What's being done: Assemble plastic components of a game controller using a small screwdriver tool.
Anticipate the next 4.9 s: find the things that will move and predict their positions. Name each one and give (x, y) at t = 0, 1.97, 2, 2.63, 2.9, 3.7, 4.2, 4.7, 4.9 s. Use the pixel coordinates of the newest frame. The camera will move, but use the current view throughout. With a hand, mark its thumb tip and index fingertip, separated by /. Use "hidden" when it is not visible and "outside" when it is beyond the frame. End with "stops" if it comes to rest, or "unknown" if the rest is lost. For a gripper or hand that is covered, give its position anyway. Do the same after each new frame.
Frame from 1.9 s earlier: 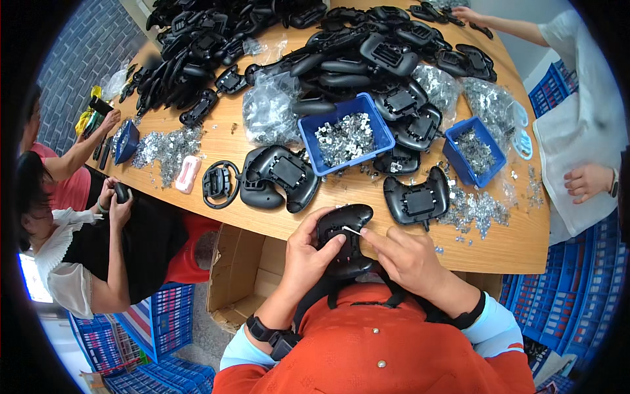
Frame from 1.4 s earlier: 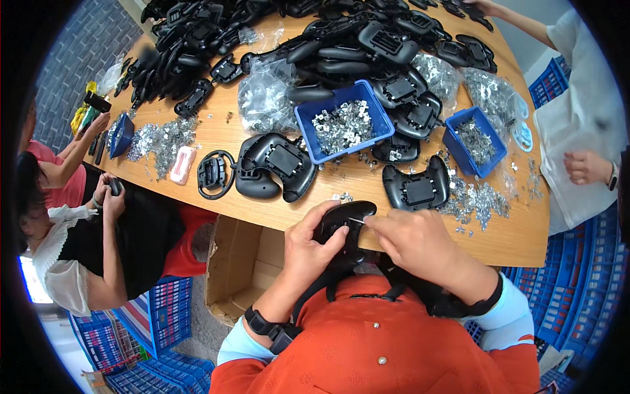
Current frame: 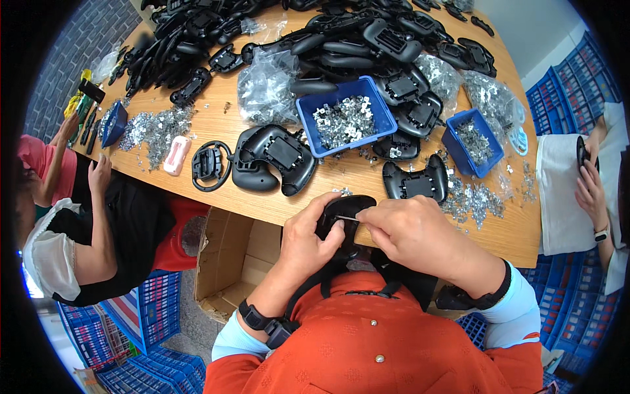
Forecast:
black controller shell: (345, 225) (341, 227) (341, 227) (341, 226) (344, 225) (359, 172) (361, 174) (370, 192) (362, 189)
small screwdriver: (354, 220) (353, 249) (352, 251) (348, 248) (391, 195) (417, 179) (426, 171) (420, 145) (413, 183)
left hand: (340, 222)/(339, 193) (335, 215)/(334, 188) (335, 215)/(334, 188) (334, 212)/(333, 186) (337, 211)/(336, 184) (354, 182)/(332, 162) (314, 186)/(370, 167) (360, 201)/(346, 166) (355, 198)/(337, 171)
right hand: (375, 228)/(366, 219) (373, 256)/(361, 244) (371, 261)/(359, 250) (367, 260)/(357, 247) (398, 211)/(389, 197) (397, 186)/(408, 179) (411, 177)/(407, 157) (420, 181)/(421, 148) (414, 203)/(410, 172)

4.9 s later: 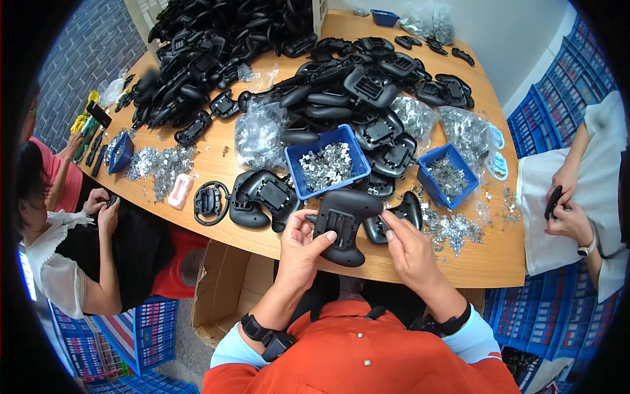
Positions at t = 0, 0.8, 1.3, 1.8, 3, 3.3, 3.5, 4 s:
black controller shell: (342, 226) (337, 228) (339, 230) (340, 228) (379, 196) (390, 201) (393, 202) (334, 205)
small screwdriver: (386, 219) (346, 229) (344, 234) (356, 231) hidden hidden hidden (365, 217)
left hand: (335, 234)/(320, 211) (334, 235)/(321, 226) (335, 236)/(326, 225) (333, 232)/(324, 221) (365, 220)/(362, 200) (376, 224)/(377, 205) (377, 224)/(376, 206) (334, 227)/(321, 204)
right hand: (387, 236)/(382, 209) (361, 251)/(351, 229) (362, 252)/(350, 232) (374, 246)/(366, 230) (397, 216)/(392, 213) (404, 220)/(404, 221) (407, 223)/(406, 221) (376, 234)/(375, 219)

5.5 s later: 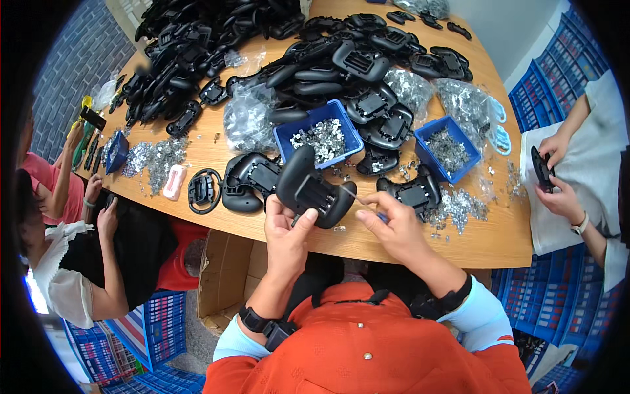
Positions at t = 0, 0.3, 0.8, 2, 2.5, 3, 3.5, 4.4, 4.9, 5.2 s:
black controller shell: (313, 192) (276, 186) (255, 200) (360, 238) (344, 214) stops
small screwdriver: (363, 203) hidden hidden (356, 177) (354, 219) (351, 213) (358, 215) (360, 211) (357, 208) (354, 216)
left hand: (317, 210)/(300, 190) (271, 202)/(255, 189) (243, 214)/(225, 199) (350, 247)/(364, 233) (347, 226)/(346, 217) (349, 222)/(348, 216) (347, 220)/(347, 217) (354, 222)/(348, 214) (348, 217)/(347, 212) (347, 217)/(345, 212)
right hand: (358, 212)/(365, 205) (354, 234)/(355, 230) (319, 231)/(309, 220) (350, 198)/(345, 198) (368, 238)/(359, 220) (362, 236)/(356, 215) (372, 233)/(364, 215) (372, 232)/(366, 216) (367, 231)/(363, 210) (367, 235)/(361, 215)

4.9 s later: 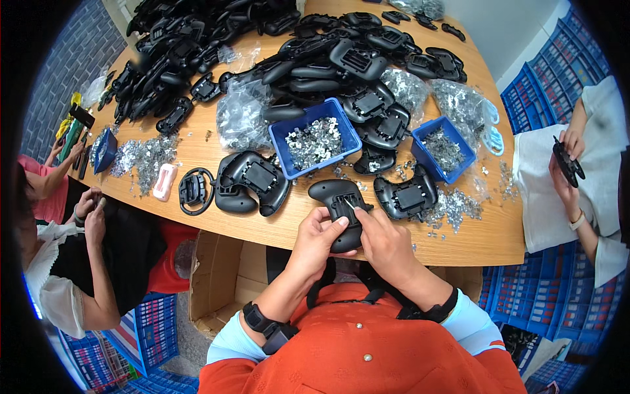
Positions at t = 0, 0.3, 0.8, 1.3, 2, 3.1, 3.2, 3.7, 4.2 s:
black controller shell: (343, 211) (343, 211) (344, 209) (341, 207) (346, 212) (346, 215) (344, 215) (345, 206) (290, 231)
small screwdriver: (353, 208) (351, 216) (348, 208) (347, 209) (356, 212) (369, 194) (372, 192) (405, 197) (357, 209)
left hand: (345, 217)/(342, 212) (343, 217)/(341, 212) (344, 215)/(342, 213) (345, 215)/(338, 212) (350, 222)/(344, 219) (345, 219)/(341, 217) (345, 219)/(341, 217) (339, 222)/(337, 206) (286, 252)/(276, 223)
right hand: (364, 231)/(360, 210) (365, 235)/(359, 216) (354, 239)/(356, 209) (354, 234)/(354, 209) (368, 234)/(362, 216) (378, 219)/(373, 200) (381, 214)/(377, 195) (406, 206)/(403, 190) (367, 222)/(363, 210)

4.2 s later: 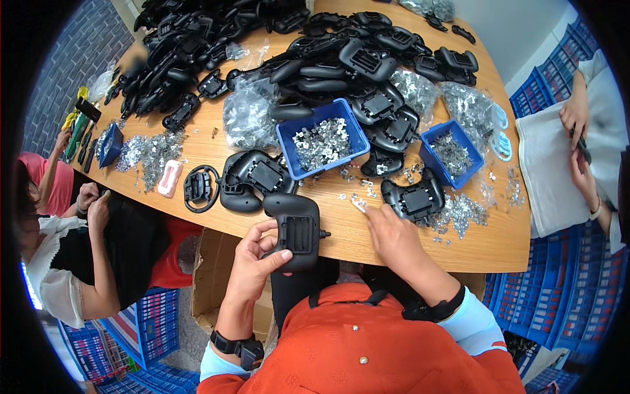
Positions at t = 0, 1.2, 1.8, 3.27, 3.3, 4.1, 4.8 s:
black controller shell: (295, 231) (322, 224) (326, 218) (330, 198) stops
black controller shell: (266, 174) (266, 174) (266, 174) (267, 182) (269, 181) (336, 243) (340, 243)
small screwdriver: (363, 211) (364, 239) (367, 236) (356, 237) (356, 237) (352, 230) (378, 219)
left hand: (290, 253)/(281, 223) (310, 243)/(303, 228) (313, 241)/(301, 226) (254, 187)/(273, 166) (256, 187)/(274, 166) (334, 247)/(332, 221) (329, 258)/(336, 247)
right hand: (373, 225)/(369, 213) (374, 247)/(372, 233) (376, 245)/(374, 232) (358, 264)/(361, 240) (358, 263)/(361, 239) (369, 245)/(359, 226) (383, 229)/(374, 215)

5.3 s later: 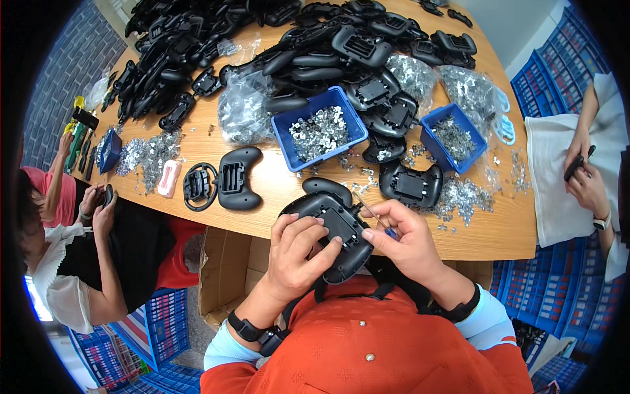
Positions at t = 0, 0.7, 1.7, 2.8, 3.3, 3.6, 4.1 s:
black controller shell: (335, 230) (327, 237) (329, 239) (343, 200) (362, 215) (366, 215) (353, 202)
small screwdriver: (378, 219) (365, 250) (356, 259) (380, 218) (379, 218) (377, 217) (377, 203)
left hand: (327, 253)/(338, 241) (326, 254)/(323, 246) (330, 256)/(325, 248) (346, 218)/(332, 185) (367, 216)/(353, 189) (371, 219)/(357, 192) (356, 200)/(344, 180)
right hand: (365, 234)/(365, 216) (386, 257)/(377, 248) (376, 264)/(367, 258) (394, 238)/(386, 215) (395, 235)/(386, 219) (392, 231)/(384, 215) (390, 217)/(383, 201)

